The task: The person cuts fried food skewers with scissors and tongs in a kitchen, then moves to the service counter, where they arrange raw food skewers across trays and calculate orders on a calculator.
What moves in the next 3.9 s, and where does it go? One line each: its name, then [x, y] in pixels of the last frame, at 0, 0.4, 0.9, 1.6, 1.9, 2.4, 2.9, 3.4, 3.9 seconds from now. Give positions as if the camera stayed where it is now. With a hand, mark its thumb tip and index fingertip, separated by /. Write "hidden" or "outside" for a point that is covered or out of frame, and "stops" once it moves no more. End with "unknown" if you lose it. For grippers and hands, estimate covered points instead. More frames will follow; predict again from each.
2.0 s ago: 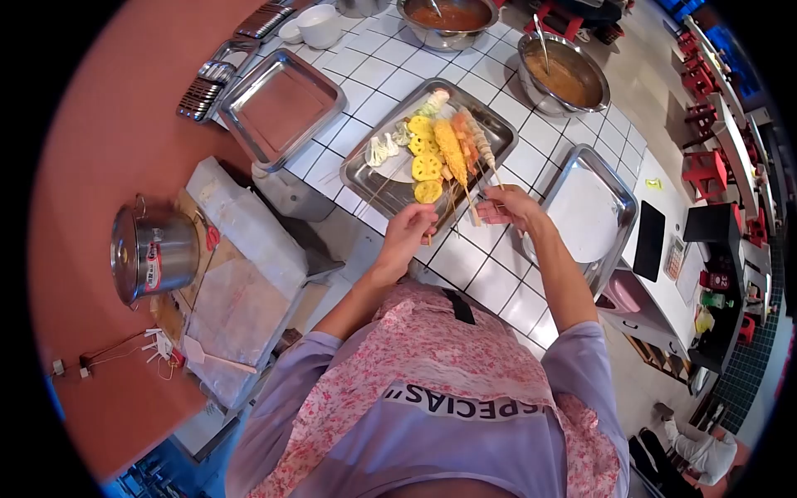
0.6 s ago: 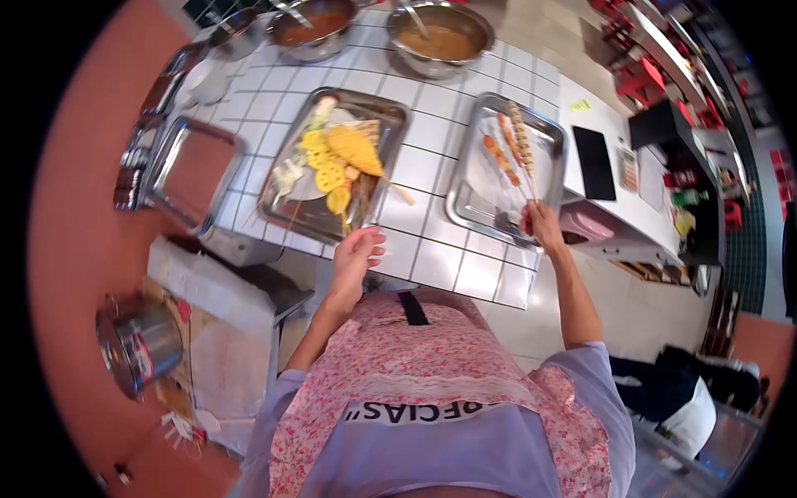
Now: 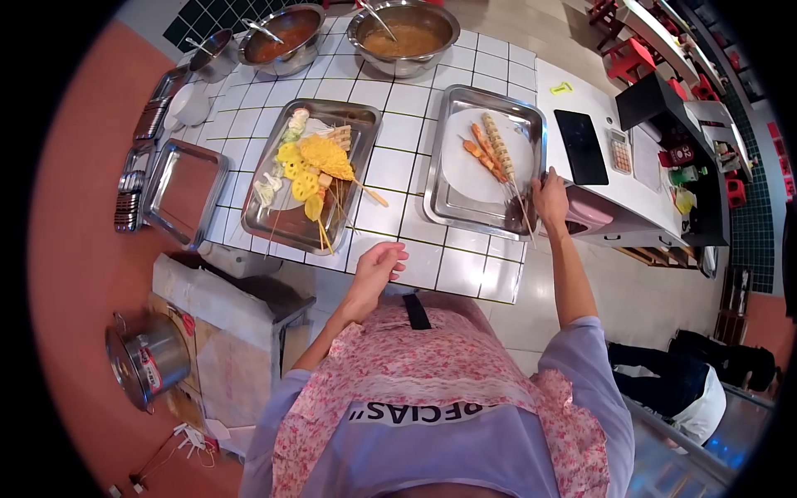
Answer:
breaded cutlet on a stick: [326, 157] [326, 157] [326, 157] [333, 146] [346, 135] [343, 145] stops
yellow lotus root and potato skewers: [303, 181] [303, 181] [303, 181] [303, 179] [301, 177] [301, 178] [291, 177] [266, 188] [306, 171]
orange crab stick skewers: hidden hidden hidden [304, 159] [304, 159] [304, 159] [313, 168] [312, 157] [469, 158]
left hand: [395, 252]/[404, 249] [364, 262]/[372, 257] [335, 226]/[334, 222] [341, 204]/[331, 198] [341, 198]/[340, 200] [321, 221]/[310, 223] [297, 225]/[301, 230] [283, 237]/[288, 236] [304, 232]/[303, 239]
right hand: [533, 179]/[546, 172] [519, 193]/[530, 191] [416, 193]/[418, 168] [374, 169]/[369, 158] [373, 174]/[371, 159] [344, 208]/[340, 201] [311, 219]/[314, 226] [335, 213]/[331, 224] [482, 211]/[487, 216]

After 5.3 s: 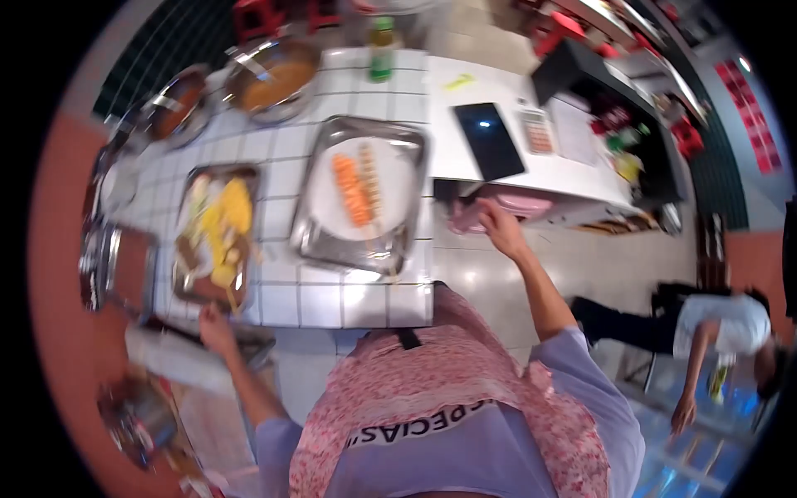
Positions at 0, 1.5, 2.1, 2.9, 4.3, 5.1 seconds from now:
breaded cutlet on a stick: [234, 205] [234, 205] [234, 205] [234, 205] [234, 205] [229, 182]
left hand: [212, 305]/[211, 308] [364, 255]/[352, 251] [357, 258]/[348, 256] [355, 253]/[346, 249] [227, 267]/[221, 268] [223, 291]/[224, 298]
right hand: [486, 215]/[484, 204] [556, 138]/[558, 116] [561, 140]/[564, 119] [556, 141]/[553, 121] [296, 218]/[286, 211] [253, 207]/[253, 217]

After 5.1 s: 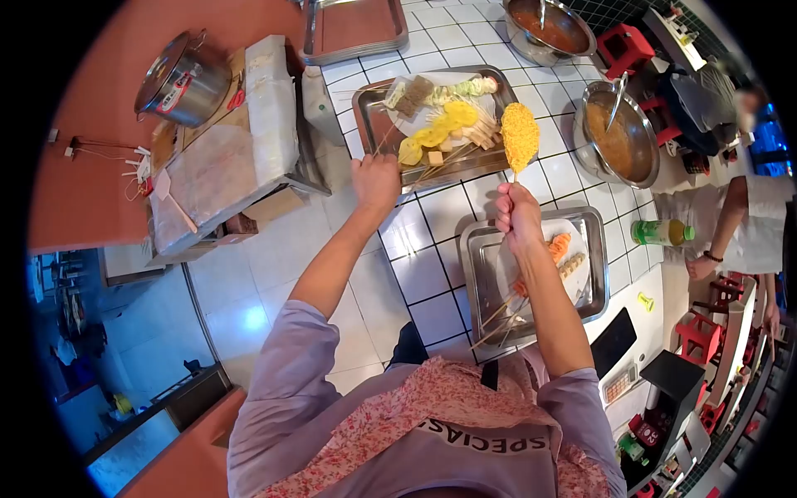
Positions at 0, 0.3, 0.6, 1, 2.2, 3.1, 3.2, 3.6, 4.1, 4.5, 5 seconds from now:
breaded cutlet on a stick: [519, 136] [548, 150] [553, 164] [571, 190] [604, 313] [565, 334] [563, 335] [563, 336] [562, 332] [567, 329] [570, 324]
yellow lotus root and potato skewers: [436, 131] [428, 117] [443, 127] [447, 124] [547, 278] [545, 270] stops
left hand: [398, 165]/[390, 169] [397, 160]/[395, 167] [415, 173]/[406, 175] [407, 172]/[402, 169] [541, 353]/[541, 341] [546, 385]/[543, 391] [545, 387]/[541, 392] [546, 387]/[542, 393] [548, 379]/[546, 385] [552, 376]/[551, 382] [555, 372]/[553, 379]
right hand: [513, 185]/[503, 189] [538, 205]/[526, 212] [546, 220]/[533, 228] [561, 254]/[548, 261] [572, 374]/[569, 369] [624, 416]/[637, 411] [621, 411]/[638, 404] [620, 406]/[639, 400] [613, 415]/[631, 409] stops

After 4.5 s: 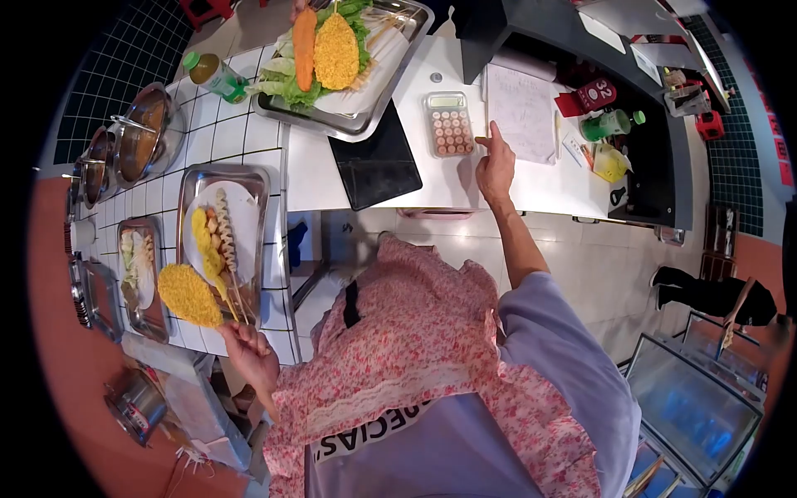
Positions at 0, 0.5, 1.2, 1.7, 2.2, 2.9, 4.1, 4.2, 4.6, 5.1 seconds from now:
breaded cutlet on a stick: [191, 295] [188, 290] [186, 293] [184, 293] [179, 288] [177, 287] [142, 346] [141, 345] [144, 353] [151, 341]
left hand: [218, 329]/[233, 326] [214, 325]/[231, 322] [214, 324]/[227, 325] [209, 323]/[224, 322] [205, 318]/[220, 317] [209, 316]/[221, 315] [157, 357]/[159, 352] [155, 356]/[157, 350] [157, 359]/[159, 352] [164, 356]/[166, 349]
right hand: [489, 157]/[493, 125] [487, 156]/[488, 124] [445, 139]/[442, 115] [491, 159]/[497, 126] [485, 160]/[489, 128] [437, 141]/[463, 114] [148, 300]/[147, 300] [150, 297]/[150, 298] [148, 292]/[147, 288] [155, 329]/[153, 331]

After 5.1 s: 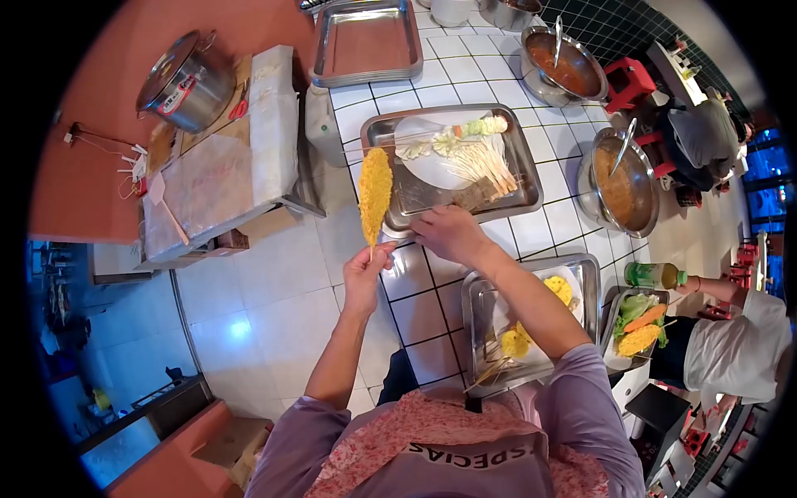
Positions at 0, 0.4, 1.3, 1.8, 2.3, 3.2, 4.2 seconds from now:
breaded cutlet on a stick: [375, 194] [359, 192] [466, 275] [493, 324] stops
left hand: [382, 249]/[390, 247] [378, 243]/[387, 237] [449, 337]/[450, 330] [472, 362]/[461, 352] [452, 375]/[437, 364] [419, 360]/[404, 350] [473, 335]/[460, 323]
right hand: [427, 234]/[420, 224] [406, 162]/[407, 130] [560, 436]/[572, 428] [586, 462]/[594, 460] [588, 460]/[602, 454] [584, 462]/[591, 458] [584, 474]/[595, 470]

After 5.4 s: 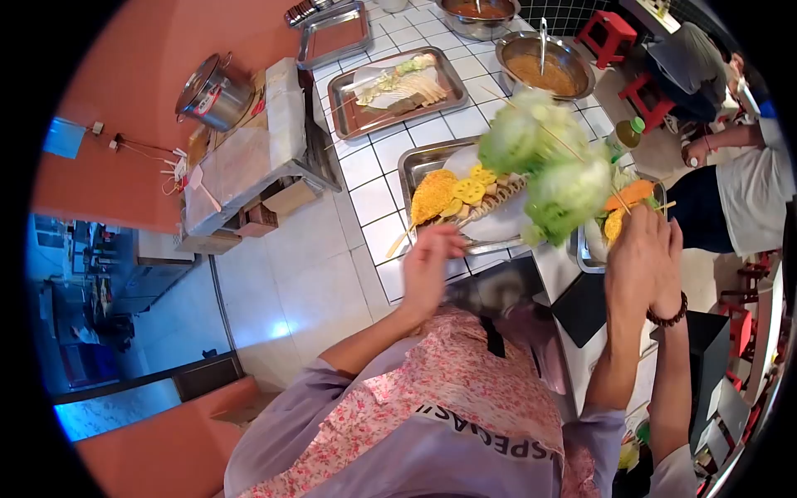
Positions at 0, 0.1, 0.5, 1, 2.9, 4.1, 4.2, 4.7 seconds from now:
green lettuce skewers: [548, 164] [515, 143] [416, 138] [344, 96] hidden [432, 97] stops
left hand: [442, 235]/[455, 229] [489, 240]/[502, 234] [460, 157]/[479, 155] [364, 131]/[370, 135] [440, 138]/[428, 134] [394, 123]/[383, 118] [392, 124]/[382, 118] [384, 134]/[382, 127]
right hand: [632, 231]/[635, 219] [602, 199]/[603, 195] [469, 173]/[478, 172] [467, 222]/[469, 204] [580, 396]/[581, 392] [614, 398]/[617, 392] [614, 400]/[616, 395] [618, 383]/[619, 376]

